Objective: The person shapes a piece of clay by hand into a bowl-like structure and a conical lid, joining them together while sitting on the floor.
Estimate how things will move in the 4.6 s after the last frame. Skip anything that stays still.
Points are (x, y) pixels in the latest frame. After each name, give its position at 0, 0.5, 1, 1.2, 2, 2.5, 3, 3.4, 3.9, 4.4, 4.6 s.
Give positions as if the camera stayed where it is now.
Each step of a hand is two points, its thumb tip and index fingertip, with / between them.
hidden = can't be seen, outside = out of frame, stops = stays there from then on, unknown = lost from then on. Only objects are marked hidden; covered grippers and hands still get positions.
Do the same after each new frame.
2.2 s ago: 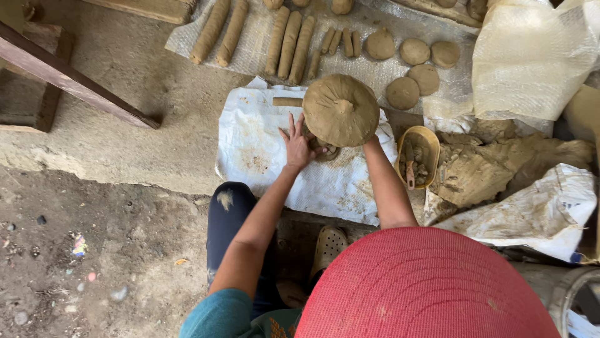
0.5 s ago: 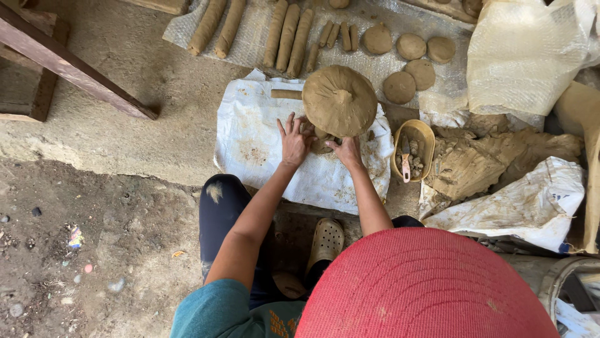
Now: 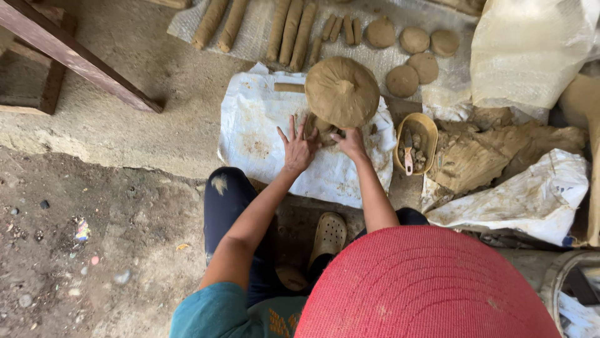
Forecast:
left hand: (321, 147)/(317, 133) (324, 131)/(320, 98) (313, 114)/(313, 114) (310, 107)/(305, 99) (336, 122)/(337, 103) (344, 103)/(344, 87) (338, 98)/(339, 83) (338, 94)/(340, 80) (343, 93)/(341, 73) (346, 92)/(340, 70) (339, 93)/(338, 72)
right hand: (331, 136)/(337, 128) (401, 137)/(408, 123) (434, 244)/(428, 240) (419, 258)/(419, 254) (411, 208)/(423, 201) (355, 117)/(375, 86) (316, 114)/(338, 71) (336, 77)/(340, 71) (312, 77)/(338, 55) (331, 73)/(349, 53) (325, 91)/(340, 52)

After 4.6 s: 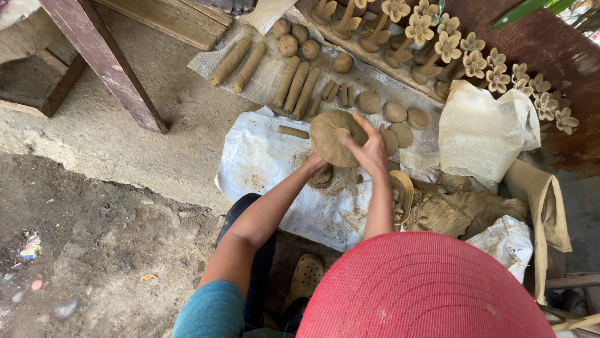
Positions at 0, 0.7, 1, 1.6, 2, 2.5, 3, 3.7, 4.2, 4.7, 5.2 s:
left hand: (340, 144)/(339, 128) (342, 146)/(340, 132) (340, 146)/(338, 132) (343, 147)/(341, 133) (341, 150)/(340, 139) (342, 150)/(340, 135) (344, 151)/(345, 137) (340, 152)/(341, 138) (338, 148)/(339, 135) (341, 154)/(342, 141) (342, 155)/(343, 144)
right hand: (338, 137)/(354, 108) (343, 135)/(345, 127) (385, 138)/(375, 137) (353, 141)/(351, 135) (386, 127)/(380, 129) (371, 109)/(367, 117) (351, 117)/(346, 110) (357, 109)/(351, 96) (362, 138)/(355, 143) (349, 143)/(349, 132) (353, 139)/(363, 125)

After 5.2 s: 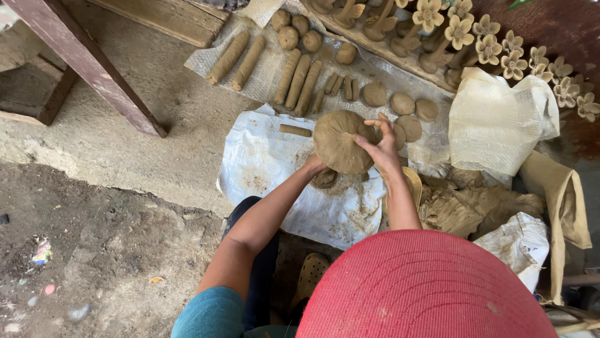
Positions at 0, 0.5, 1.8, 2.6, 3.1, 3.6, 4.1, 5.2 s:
left hand: (345, 154)/(346, 143) (344, 152)/(344, 139) (347, 156)/(344, 140) (347, 157)/(340, 131) (346, 157)/(343, 140) (338, 163)/(335, 141) (318, 171)/(319, 157) (314, 182)/(313, 154)
right hand: (355, 139)/(365, 124) (348, 130)/(363, 110) (364, 124)/(366, 130) (327, 156)/(359, 132) (399, 142)/(392, 138) (327, 183)/(340, 170) (319, 184)/(335, 172) (330, 184)/(337, 165)

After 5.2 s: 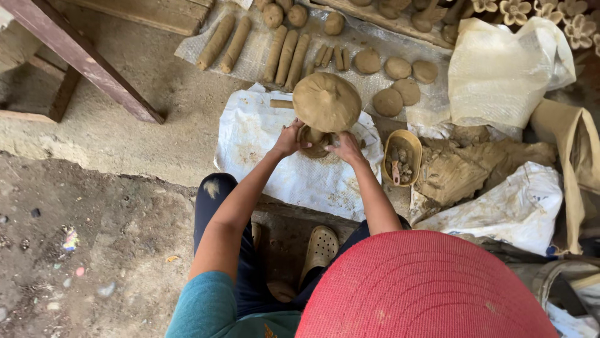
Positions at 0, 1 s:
left hand: (311, 148)/(308, 120) (328, 127)/(325, 107)
right hand: (326, 148)/(333, 128) (393, 112)/(384, 105)

